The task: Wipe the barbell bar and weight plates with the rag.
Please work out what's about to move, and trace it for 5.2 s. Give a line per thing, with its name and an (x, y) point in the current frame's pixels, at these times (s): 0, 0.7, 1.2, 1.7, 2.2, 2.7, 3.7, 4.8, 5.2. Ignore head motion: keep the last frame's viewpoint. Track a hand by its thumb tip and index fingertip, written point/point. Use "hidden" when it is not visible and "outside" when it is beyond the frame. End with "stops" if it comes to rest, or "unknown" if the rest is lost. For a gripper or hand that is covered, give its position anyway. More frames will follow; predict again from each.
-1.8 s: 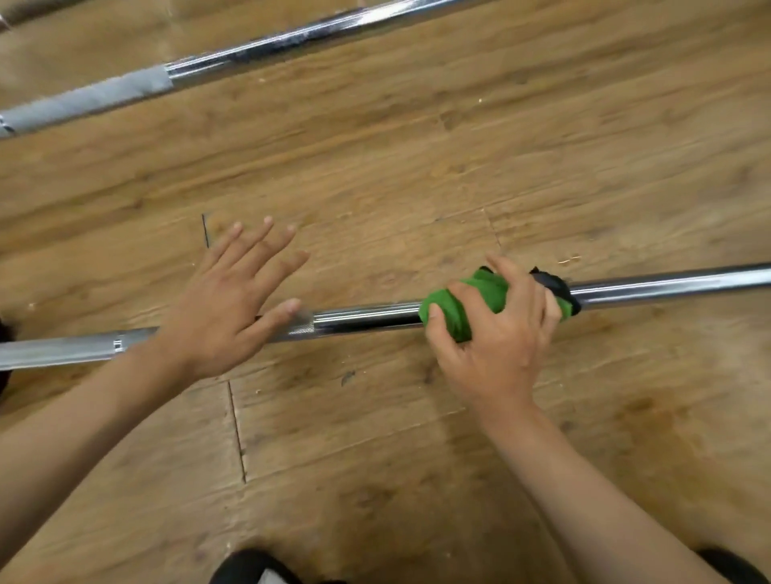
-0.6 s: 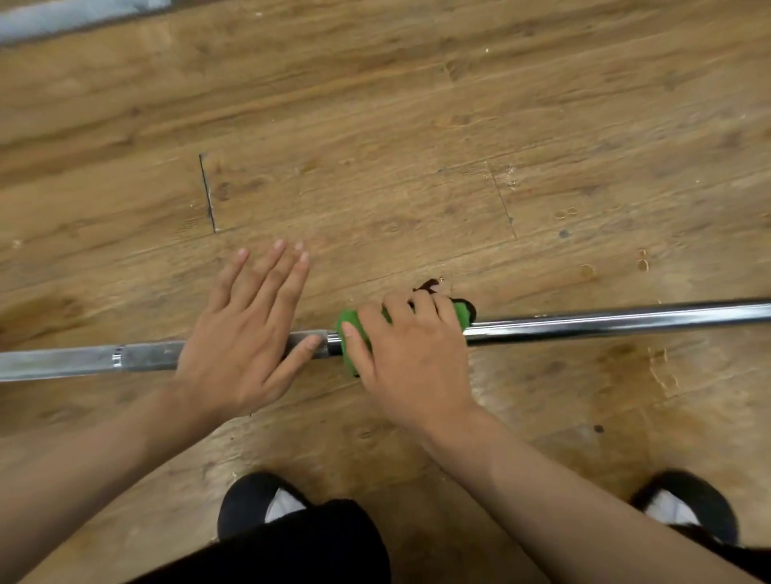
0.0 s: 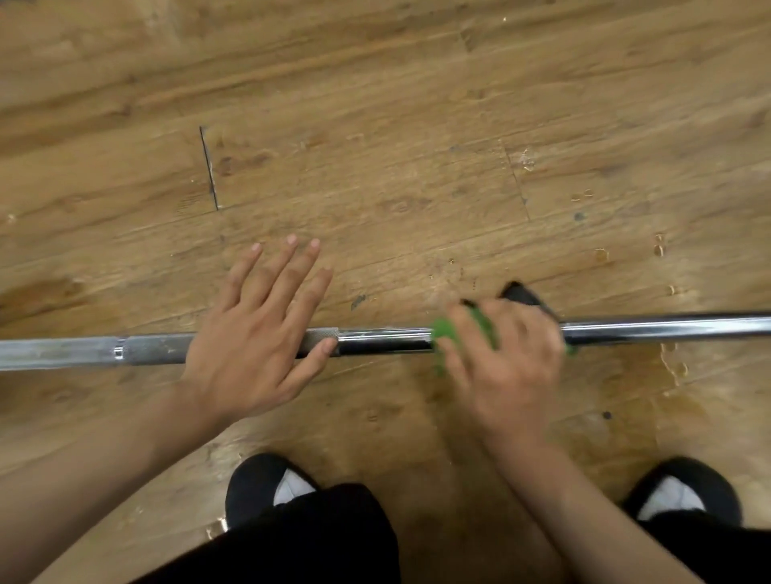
green rag with black trim: (482, 323) (457, 298) (451, 361) (438, 365) (401, 339) (421, 322) (428, 314) (405, 335) (480, 337)
chrome barbell with black weight plate: (404, 341) (376, 312) (385, 359) (385, 364) (368, 333) (378, 317) (379, 309) (362, 333) (391, 327)
left hand: (335, 325)/(318, 260) (338, 307)/(322, 228) (330, 349)/(325, 277) (329, 351)/(321, 279) (331, 321)/(322, 250) (330, 304)/(321, 234) (332, 294)/(321, 225) (325, 321)/(314, 245) (325, 314)/(316, 239)
right hand: (454, 320)/(463, 300) (430, 318)/(404, 266) (448, 362)/(436, 299) (440, 369)/(422, 311) (408, 346)/(387, 297) (425, 326)/(404, 285) (434, 315)/(408, 269) (388, 335)/(371, 315) (483, 340)/(453, 283)

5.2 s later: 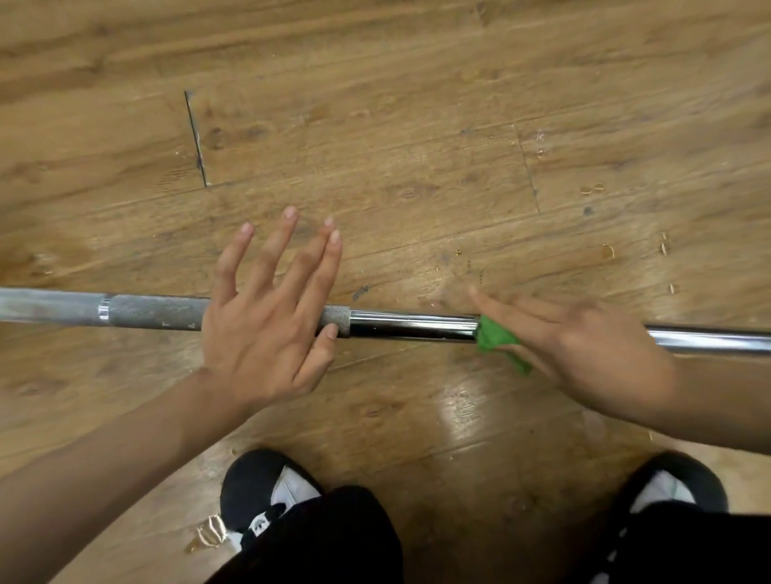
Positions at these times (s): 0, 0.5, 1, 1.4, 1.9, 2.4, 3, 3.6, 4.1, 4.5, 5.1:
green rag with black trim: (498, 337) (531, 324) (606, 326) (410, 299) (423, 290) (312, 284) (290, 272) (273, 243) (279, 236) (281, 248) (220, 257)
chrome barbell with black weight plate: (404, 325) (416, 315) (454, 313) (546, 307) (522, 305) (210, 286) (159, 275) (181, 257) (174, 252) (166, 261) (104, 248)
left hand: (333, 309)/(324, 227) (332, 296)/(327, 215) (335, 288)/(325, 209) (332, 273)/(319, 202) (340, 266)/(325, 200) (191, 266)/(166, 188) (115, 263)/(100, 182) (142, 266)/(142, 179) (152, 242)/(107, 163) (110, 287)/(114, 194) (67, 253)/(86, 170)
right hand: (499, 340)/(470, 280) (550, 321)/(518, 259) (620, 323)/(596, 256) (403, 309)/(402, 248) (367, 294)/(384, 248) (254, 290)/(260, 238) (224, 297)/(240, 237) (215, 244)/(263, 242) (221, 215)/(247, 227) (231, 218)/(249, 233) (216, 237)/(254, 203)

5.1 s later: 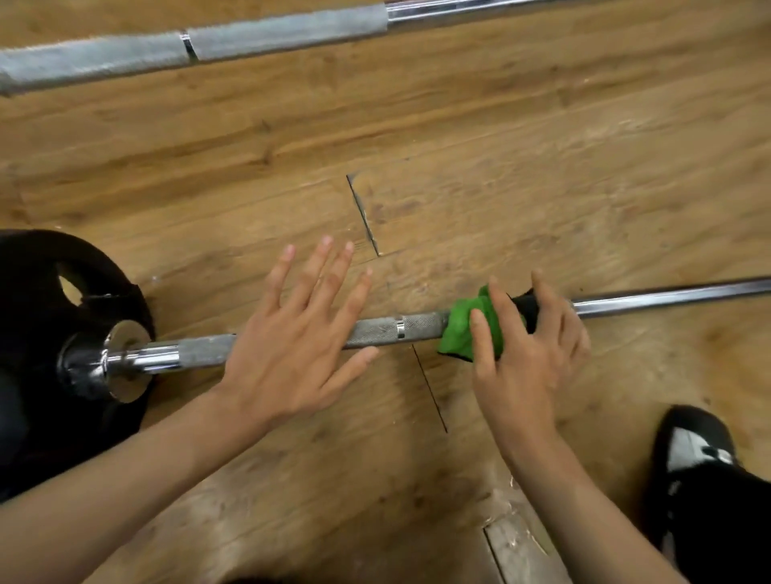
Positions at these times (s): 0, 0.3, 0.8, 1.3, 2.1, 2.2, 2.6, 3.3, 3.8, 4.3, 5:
green rag with black trim: (479, 323) (479, 307) (571, 295) (553, 292) (483, 317) (539, 316) (465, 348) (524, 347) (503, 316) (494, 309) (446, 328)
chrome barbell with black weight plate: (398, 329) (399, 322) (422, 316) (425, 316) (405, 334) (417, 338) (417, 366) (430, 379) (418, 337) (409, 329) (401, 327)
left hand: (376, 337)/(359, 264) (381, 332)/(355, 258) (378, 322)/(348, 262) (365, 298)/(326, 247) (372, 324)/(347, 249) (373, 329)/(345, 252) (369, 358)/(343, 283) (367, 366)/(343, 299) (362, 319)/(341, 258) (359, 310)/(341, 251) (355, 309)/(340, 243)
right hand: (485, 308)/(501, 277) (474, 307)/(466, 279) (558, 292)/(558, 275) (555, 288)/(554, 275) (450, 305)/(446, 304) (554, 298)/(547, 291) (476, 339)/(473, 320) (505, 342)/(494, 329) (449, 319)/(457, 275) (443, 335)/(436, 277) (441, 330)/(431, 284)

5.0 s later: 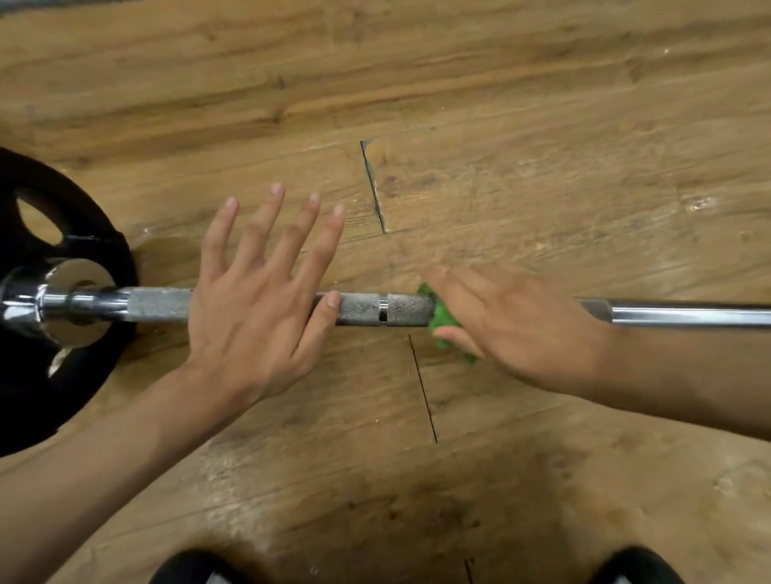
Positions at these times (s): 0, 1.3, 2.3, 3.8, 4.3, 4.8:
green rag with black trim: (442, 318) (455, 377) (581, 405) (619, 460) (526, 376) (460, 300)
chrome barbell with black weight plate: (385, 309) (385, 387) (407, 387) (433, 423) (390, 344) (406, 288)
left hand: (331, 281)/(323, 202) (342, 379)/(328, 300) (343, 377)/(335, 305) (348, 420)/(332, 350) (374, 351)/(339, 282) (388, 276)/(335, 255)
right hand: (434, 319)/(433, 266) (413, 411)/(405, 340) (563, 408)/(561, 344) (598, 463)/(593, 386) (528, 373)/(513, 319) (447, 316)/(458, 243)

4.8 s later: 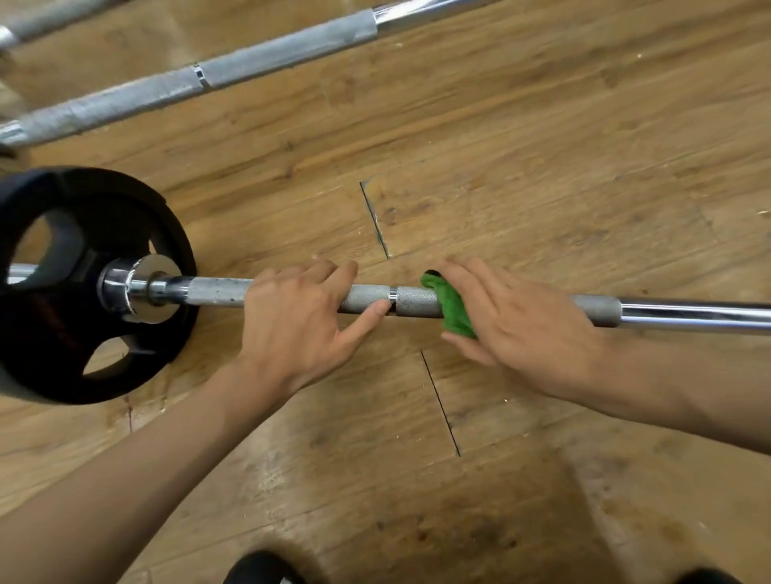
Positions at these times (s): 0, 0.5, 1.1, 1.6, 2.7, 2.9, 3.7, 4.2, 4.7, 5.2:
green rag with black trim: (453, 306) (479, 264) (522, 230) (569, 200) (464, 229) (598, 213) (480, 194) (555, 186) (577, 195) (430, 204)
chrome barbell with black weight plate: (404, 301) (409, 260) (412, 230) (407, 203) (411, 230) (416, 232) (390, 220) (405, 207) (400, 209) (342, 227)
left hand: (382, 290)/(340, 280) (389, 240)/(357, 204) (383, 197)/(359, 176) (376, 156)/(362, 122) (359, 191)/(349, 161) (366, 197)/(352, 169) (369, 184)/(361, 157) (373, 170)/(366, 146) (291, 181)/(275, 164) (303, 204)/(278, 154)
right hand: (443, 322)/(444, 254) (455, 269)/(472, 226) (513, 238)/(523, 178) (560, 204)/(576, 151) (468, 208)/(472, 208) (607, 203)/(606, 202) (421, 197)/(428, 198) (501, 184)/(515, 172) (552, 193)/(570, 171) (386, 206)/(401, 201)

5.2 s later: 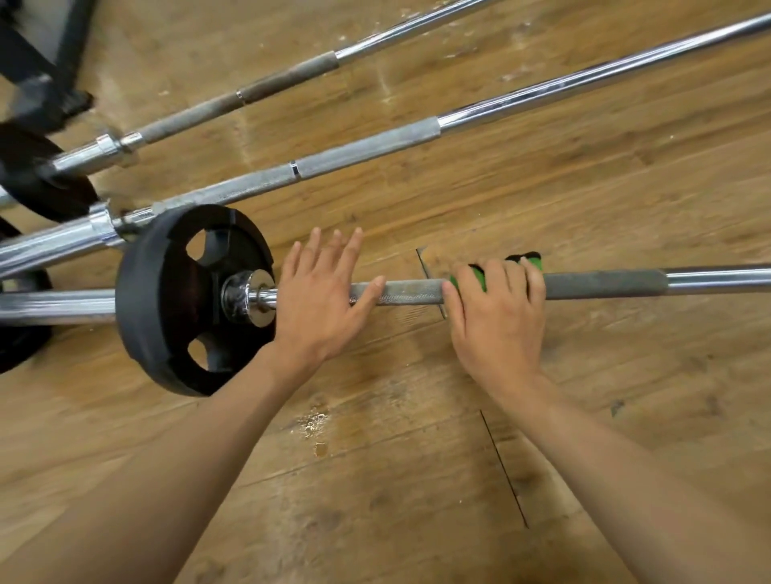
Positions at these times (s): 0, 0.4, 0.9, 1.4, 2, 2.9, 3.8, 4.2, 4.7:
green rag with black trim: (492, 272) (483, 270) (323, 281) (309, 303) (274, 332) (289, 365) (422, 436) (310, 462) (441, 468)
chrome barbell with black weight plate: (410, 291) (346, 289) (383, 293) (345, 311) (350, 335) (235, 367) (314, 444) (255, 478) (334, 488)
left hand: (379, 272)/(355, 229) (248, 286)/(219, 221) (234, 293)/(205, 221) (216, 337)/(191, 267) (199, 383)/(180, 307) (199, 398)/(177, 307) (188, 453)/(179, 377) (171, 491)/(165, 402) (204, 511)/(183, 407)
right hand: (452, 274)/(463, 268) (461, 263)/(473, 272) (291, 298)/(292, 258) (278, 324)/(280, 289) (279, 339)/(284, 291) (289, 380)/(302, 330) (430, 443)/(421, 386) (347, 479)/(286, 442) (484, 479)/(405, 466)

